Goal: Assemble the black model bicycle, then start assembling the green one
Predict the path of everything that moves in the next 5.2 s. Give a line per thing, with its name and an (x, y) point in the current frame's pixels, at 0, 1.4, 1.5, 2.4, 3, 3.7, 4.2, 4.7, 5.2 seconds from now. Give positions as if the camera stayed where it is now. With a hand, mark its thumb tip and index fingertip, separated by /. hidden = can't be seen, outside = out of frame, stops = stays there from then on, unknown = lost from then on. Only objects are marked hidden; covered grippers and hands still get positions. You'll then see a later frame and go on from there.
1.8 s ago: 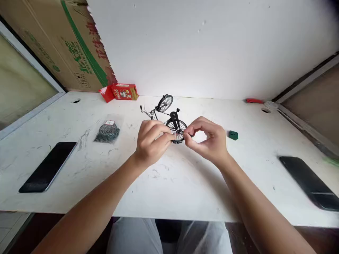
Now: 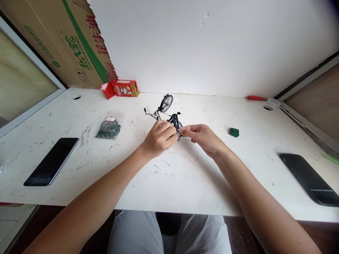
black model bicycle: (167, 116) (163, 120) (163, 121) (163, 121) (163, 121) (161, 120) stops
left hand: (175, 132)/(172, 142) (175, 123)/(172, 122) (175, 124)/(172, 123) (175, 126)/(174, 129) (176, 126)/(175, 129) (173, 123)/(174, 126) stops
right hand: (179, 131)/(180, 134) (178, 126)/(178, 130) (177, 127)/(177, 130) (177, 129)/(177, 131) (178, 129)/(177, 132) (178, 129)/(176, 127) stops

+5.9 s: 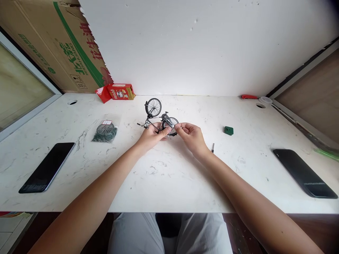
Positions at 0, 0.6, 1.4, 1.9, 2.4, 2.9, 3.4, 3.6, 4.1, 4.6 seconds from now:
black model bicycle: (160, 120) (164, 128) (158, 130) (158, 130) (159, 130) (158, 130) (158, 132) (158, 132) (159, 129) (160, 128)
left hand: (172, 128)/(171, 126) (164, 128)/(168, 122) (166, 133)/(172, 130) (166, 134)/(171, 131) (167, 135)/(172, 131) (167, 134)/(172, 132) (167, 136)/(174, 131) (166, 135)/(173, 129) (165, 130)/(169, 119) (168, 129)/(174, 128)
right hand: (175, 125)/(175, 129) (175, 128)/(176, 133) (173, 131)/(173, 133) (173, 131)/(173, 132) (173, 132)/(173, 134) (173, 133)/(173, 134) (173, 131)/(174, 134) (174, 132)/(173, 133) (175, 130)/(171, 131) (174, 131)/(172, 122)

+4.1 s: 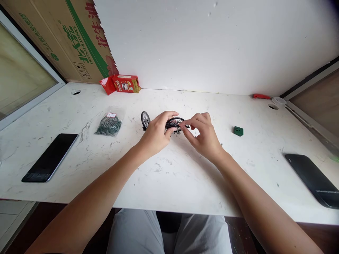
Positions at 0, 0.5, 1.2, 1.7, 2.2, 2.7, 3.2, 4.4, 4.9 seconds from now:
black model bicycle: (166, 125) (168, 125) (174, 126) (173, 126) (173, 126) (167, 119) (151, 106) (145, 108) (144, 113)
left hand: (173, 127)/(178, 115) (176, 125)/(183, 124) (175, 126)/(180, 119) (174, 127)/(180, 116) (176, 127)/(182, 121) (170, 120)/(174, 114) (153, 98)/(147, 95) (142, 95)/(141, 98) (140, 99)/(142, 98)
right hand: (184, 127)/(180, 127) (182, 128)/(182, 118) (184, 128)/(180, 123) (180, 130)/(179, 125) (182, 127)/(182, 123) (191, 120)/(193, 109) (177, 135)/(174, 134) (158, 135)/(162, 139) (167, 132)/(167, 134)

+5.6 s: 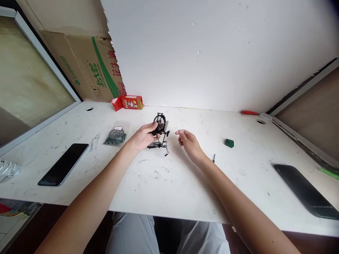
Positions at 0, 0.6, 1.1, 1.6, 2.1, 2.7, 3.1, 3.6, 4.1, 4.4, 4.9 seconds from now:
black model bicycle: (160, 133) (163, 140) (165, 141) (167, 144) (166, 145) (167, 148) (166, 147) (165, 149) (164, 150) stops
left hand: (159, 122)/(160, 124) (167, 129)/(168, 130) (169, 131)/(171, 132) (171, 133)/(173, 133) (171, 134)/(173, 134) (174, 136)/(176, 137) (174, 134)/(176, 137) (174, 136)/(176, 138) (173, 138)/(175, 140) stops
right hand: (181, 131)/(175, 134) (179, 129)/(180, 130) (183, 127)/(179, 128) (181, 128)/(181, 129) (183, 127)/(187, 122) (176, 132)/(180, 133) (177, 133)/(178, 132) (184, 133)/(175, 136) (183, 134)/(175, 132) (183, 134)/(176, 138) (185, 133)/(176, 137)

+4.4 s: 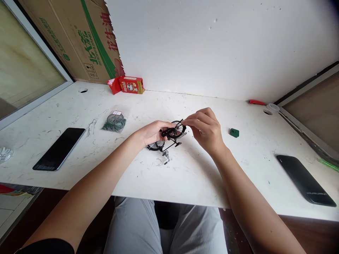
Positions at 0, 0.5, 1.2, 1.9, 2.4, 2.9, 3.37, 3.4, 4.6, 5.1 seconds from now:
right hand: (189, 121)/(181, 125) (191, 121)/(182, 125) (189, 122)/(184, 124) (191, 115)/(187, 114) (183, 121)/(184, 116) (184, 120)/(184, 117) (183, 121)/(184, 117) (183, 121)/(184, 116) (185, 119)/(184, 116) (187, 117)/(186, 119)

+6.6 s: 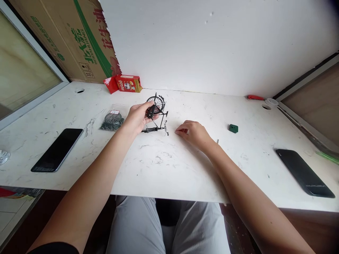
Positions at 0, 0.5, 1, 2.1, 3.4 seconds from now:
black model bicycle: (156, 115) (158, 119) (171, 137) (168, 141) (165, 143)
left hand: (155, 101)/(153, 105) (160, 105)/(160, 108) (179, 121)/(180, 124) (179, 124)/(179, 129) (177, 128)/(177, 133)
right hand: (180, 131)/(177, 134) (178, 123)/(177, 125) (182, 119)/(179, 120) (179, 125)/(176, 127) (178, 129)/(177, 131)

